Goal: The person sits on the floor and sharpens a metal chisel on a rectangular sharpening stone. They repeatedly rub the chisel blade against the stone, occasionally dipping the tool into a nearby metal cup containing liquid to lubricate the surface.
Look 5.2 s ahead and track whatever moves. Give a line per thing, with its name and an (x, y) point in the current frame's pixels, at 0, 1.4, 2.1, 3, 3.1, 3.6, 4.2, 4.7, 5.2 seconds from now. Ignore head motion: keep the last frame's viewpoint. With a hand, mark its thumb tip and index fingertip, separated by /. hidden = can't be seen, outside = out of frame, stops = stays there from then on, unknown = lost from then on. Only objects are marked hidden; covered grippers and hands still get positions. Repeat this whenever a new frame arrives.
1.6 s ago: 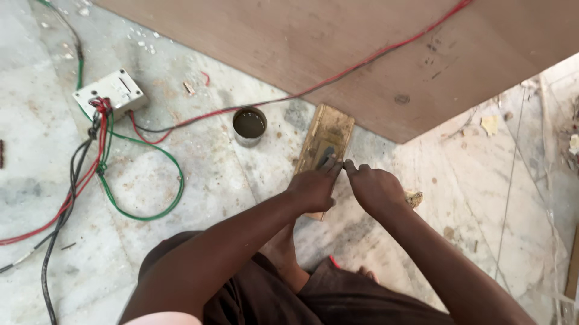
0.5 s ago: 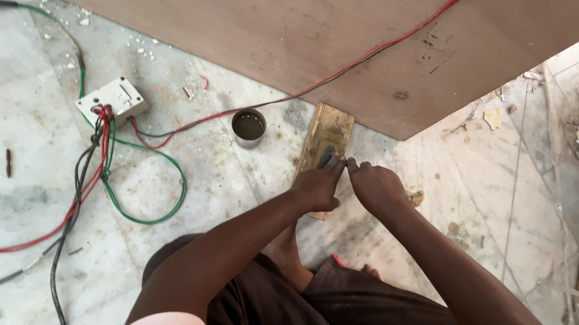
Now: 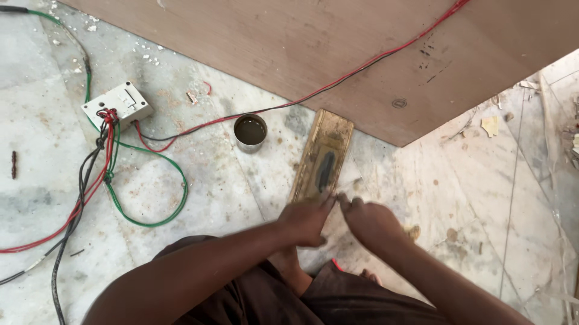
metal chisel with green band and pale handle: (369, 215) (371, 205) (371, 203) (375, 198) (377, 180) (363, 216) (366, 223) (360, 224) (357, 222)
left hand: (324, 240)/(333, 188) (330, 234)/(335, 186) (330, 231)/(337, 180) (329, 228)/(335, 179) (338, 202)/(345, 159) (352, 193)/(351, 186) (359, 204)/(363, 204) (351, 191)/(354, 199) (348, 187)/(347, 200)
right hand: (356, 214)/(345, 192) (363, 206)/(349, 185) (359, 203)/(349, 185) (364, 201)/(354, 182) (366, 181)/(357, 165) (370, 202)/(357, 207) (373, 211)/(356, 216) (367, 211)/(351, 216) (363, 210)/(350, 218)

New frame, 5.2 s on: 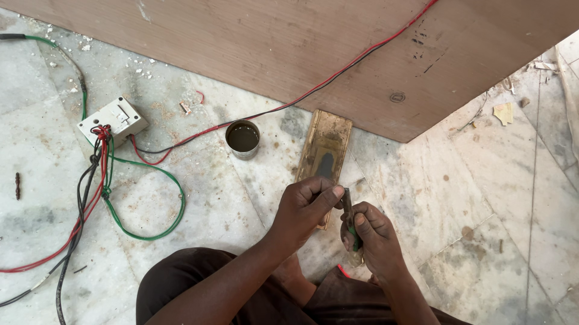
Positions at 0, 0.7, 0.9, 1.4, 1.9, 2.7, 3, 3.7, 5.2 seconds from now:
metal chisel with green band and pale handle: (351, 227) (357, 226) (357, 227) (360, 234) (361, 236) (360, 234) (372, 222) (367, 222) (363, 236)
left hand: (337, 191)/(339, 204) (340, 192)/(337, 202) (333, 186)/(347, 197) (328, 188)/(361, 193) (325, 186)/(360, 193) (316, 178)/(346, 190) (287, 168)/(300, 151) (290, 175)/(302, 164) (344, 183)/(357, 181)
right hand: (359, 214)/(346, 221) (361, 214)/(352, 218) (364, 213)/(353, 220) (371, 218)/(353, 226) (372, 221)/(352, 226) (372, 220)/(355, 229) (384, 206)/(367, 211) (378, 204)/(362, 210) (379, 223)/(357, 229)

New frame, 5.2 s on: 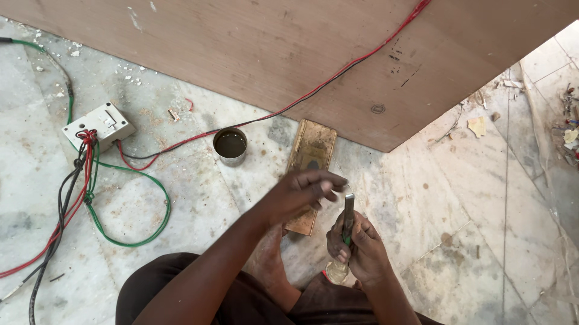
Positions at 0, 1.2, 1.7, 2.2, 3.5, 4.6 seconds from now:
metal chisel with green band and pale handle: (346, 237) (342, 233) (342, 233) (340, 232) (343, 236) (349, 219)
left hand: (328, 185)/(341, 184) (336, 201)/(341, 191) (335, 200)/(337, 193) (329, 194)/(326, 178) (310, 169)/(335, 179) (302, 167)/(326, 162)
right hand: (361, 223)/(340, 230) (355, 220)/(337, 229) (355, 220)/(337, 228) (350, 218)/(338, 224) (355, 223)/(337, 232) (354, 205)/(346, 210)

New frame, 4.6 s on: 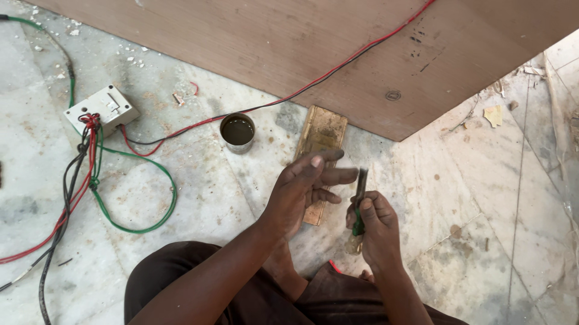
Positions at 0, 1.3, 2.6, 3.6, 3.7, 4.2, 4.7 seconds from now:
metal chisel with green band and pale handle: (358, 213) (290, 145) (352, 201) (286, 130) (287, 132) (354, 181) (355, 199)
left hand: (315, 160)/(338, 155) (233, 113)/(229, 107) (307, 158)/(306, 150) (221, 78)/(226, 71) (221, 79)/(227, 72) (253, 92)/(257, 85) (304, 142)/(305, 135)
right hand: (365, 199)/(355, 203) (278, 147)/(265, 140) (342, 201)/(346, 185) (261, 135)/(267, 137) (262, 135)/(266, 136) (339, 176)/(341, 166) (345, 197)/(347, 185)

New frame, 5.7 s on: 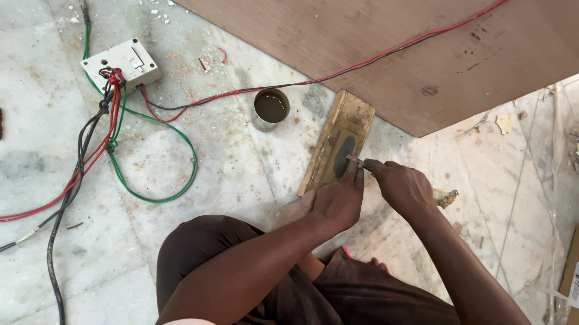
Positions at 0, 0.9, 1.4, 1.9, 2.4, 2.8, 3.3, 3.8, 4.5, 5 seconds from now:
metal chisel with green band and pale handle: (398, 181) (393, 181) (390, 169) (387, 195) (389, 171) (389, 176) (390, 188) (386, 177) (388, 169) (382, 201)
left hand: (348, 200)/(356, 164) (341, 195)/(354, 157) (340, 182)/(354, 147) (328, 207)/(351, 165) (346, 197)/(354, 151) (344, 201)/(351, 153) (343, 212)/(354, 165) (345, 197)/(356, 151) (347, 190)/(359, 146) (333, 217)/(348, 172)
right hand: (380, 174)/(366, 162) (377, 178)/(366, 158) (375, 168)/(367, 147) (369, 188)/(361, 165) (374, 173)/(369, 151) (373, 176)/(369, 156) (370, 178)/(370, 166) (369, 173)/(369, 159) (370, 168)/(370, 160) (364, 190)/(361, 176)

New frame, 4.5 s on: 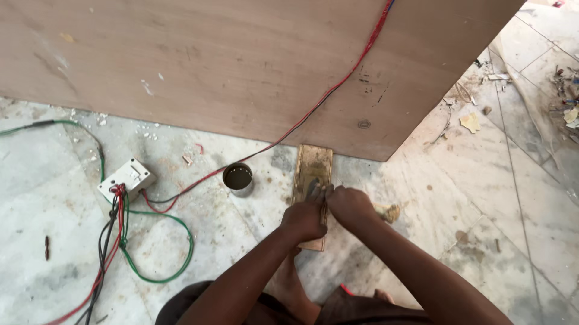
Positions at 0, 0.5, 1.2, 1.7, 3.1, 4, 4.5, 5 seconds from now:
metal chisel with green band and pale handle: (356, 200) (360, 232) (361, 217) (359, 226) (374, 187) (419, 300) (410, 292) (388, 281)
left hand: (322, 230)/(322, 187) (314, 258)/(320, 213) (318, 254)/(326, 204) (310, 258)/(319, 211) (334, 206)/(335, 169) (416, 291)/(407, 279) (406, 281)/(396, 275) (364, 262)/(364, 251)
right hand: (340, 204)/(340, 196) (341, 226)/(335, 213) (342, 219)/(338, 205) (340, 227)/(335, 212) (348, 182)/(349, 176) (427, 272)/(401, 265) (414, 282)/(397, 263) (388, 270)/(372, 260)

